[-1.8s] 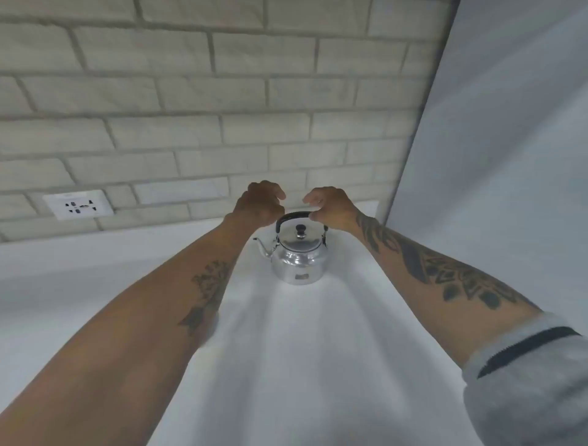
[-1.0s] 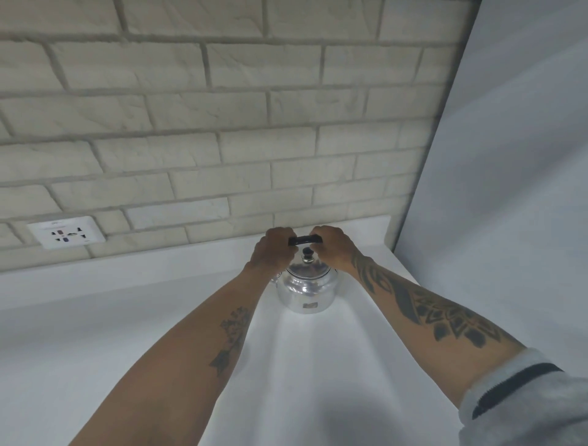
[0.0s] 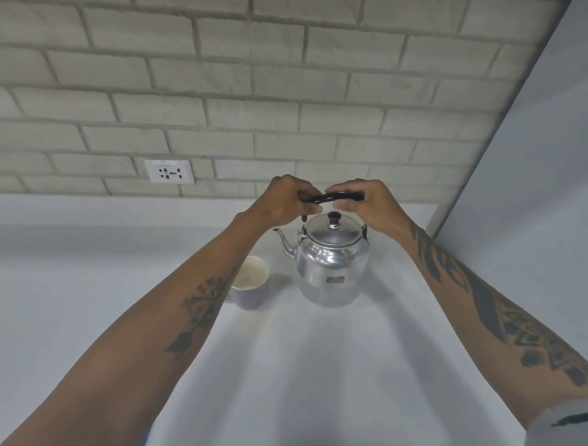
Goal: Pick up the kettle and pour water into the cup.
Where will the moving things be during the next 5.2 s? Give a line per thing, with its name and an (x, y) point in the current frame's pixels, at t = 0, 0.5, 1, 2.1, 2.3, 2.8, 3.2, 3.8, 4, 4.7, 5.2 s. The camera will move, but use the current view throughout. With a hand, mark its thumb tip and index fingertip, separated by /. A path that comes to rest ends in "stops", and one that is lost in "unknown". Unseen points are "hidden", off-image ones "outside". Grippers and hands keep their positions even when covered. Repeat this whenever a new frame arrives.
silver kettle with black handle: (332, 260) (325, 275) (320, 271) (319, 254) (319, 252) (321, 250) (323, 249) (323, 249) (323, 249) (319, 259) (315, 280)
left hand: (319, 211)/(321, 203) (237, 271)/(232, 250) (208, 284)/(225, 272) (205, 284)/(225, 275) (205, 284)/(225, 276) (205, 285)/(225, 275) (207, 284)/(225, 276) (205, 285)/(225, 275) (205, 286)/(225, 276) (206, 284)/(226, 276) (207, 282)/(225, 269)
right hand: (336, 205)/(328, 192) (318, 213)/(309, 199) (297, 221)/(285, 210) (275, 214)/(264, 208) (273, 214)/(262, 208) (275, 213)/(263, 207) (275, 214)/(264, 208) (275, 212)/(263, 209) (274, 211)/(264, 208) (285, 216)/(272, 208) (308, 220)/(298, 209)

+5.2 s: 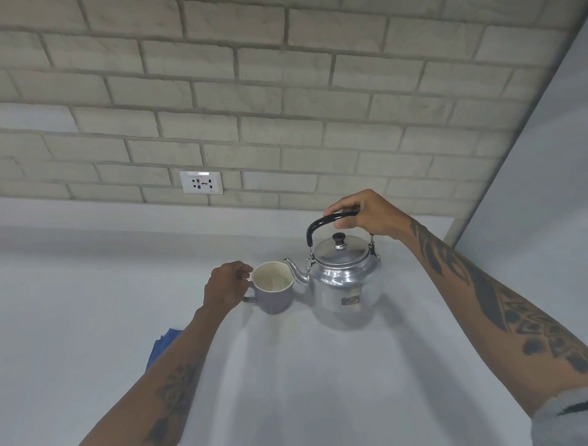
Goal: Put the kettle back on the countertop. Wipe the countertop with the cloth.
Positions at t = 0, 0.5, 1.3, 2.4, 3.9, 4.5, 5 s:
silver kettle with black handle: (344, 280) (361, 273) (378, 255) (367, 248) (358, 252) stops
folded blue cloth: (162, 348) (162, 348) (162, 348) (162, 348) (162, 348) (162, 348) (170, 383)
left hand: (237, 284)/(252, 273) (347, 229)/(346, 207) (368, 213)/(373, 209) (354, 214)/(361, 217) (195, 301)/(205, 282) (163, 398)/(128, 390) (163, 402)/(142, 406)
right hand: (335, 226)/(325, 216) (362, 220)/(359, 209) (391, 217)/(387, 207) (382, 219)/(373, 213) (243, 280)/(235, 268) (195, 345)/(196, 329) (195, 343)/(191, 342)

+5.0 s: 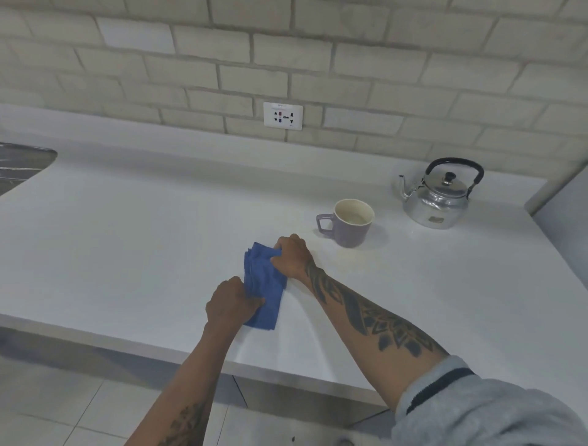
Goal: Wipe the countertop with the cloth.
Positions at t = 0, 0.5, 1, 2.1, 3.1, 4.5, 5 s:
folded blue cloth: (265, 285) (347, 281) (430, 307) (380, 270) (363, 315) (401, 257) (359, 300)
left hand: (260, 298)/(244, 298) (340, 302)/(325, 289) (422, 334)/(406, 319) (308, 293)/(314, 281) stops
right hand: (282, 259)/(277, 258) (366, 253)/(366, 247) (448, 281)/(442, 270) (370, 271)/(383, 253) (361, 318)/(363, 298) (394, 255)/(401, 243) (352, 297)/(356, 300)

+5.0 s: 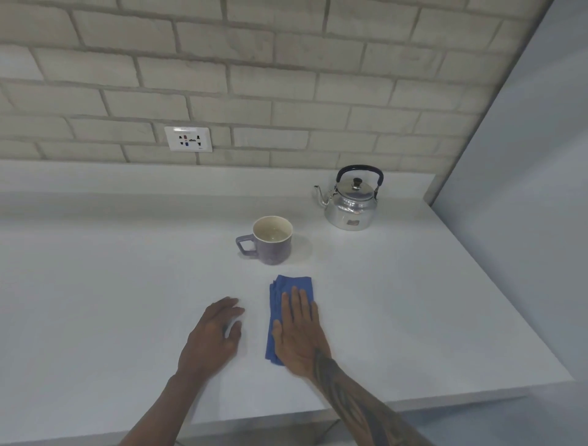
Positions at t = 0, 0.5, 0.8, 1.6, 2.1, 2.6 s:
folded blue cloth: (289, 318) (292, 322) (295, 320) (215, 288) (160, 311) (165, 315)
left hand: (235, 326)/(243, 310) (264, 317)/(252, 316) (296, 339)/(266, 335) (207, 321)/(190, 318) (142, 340)/(131, 337) (149, 322)/(139, 319)
right hand: (281, 317)/(289, 317) (303, 285)/(301, 274) (303, 284)/(303, 278) (226, 247)/(218, 243) (179, 266)/(171, 265) (190, 274)/(184, 266)

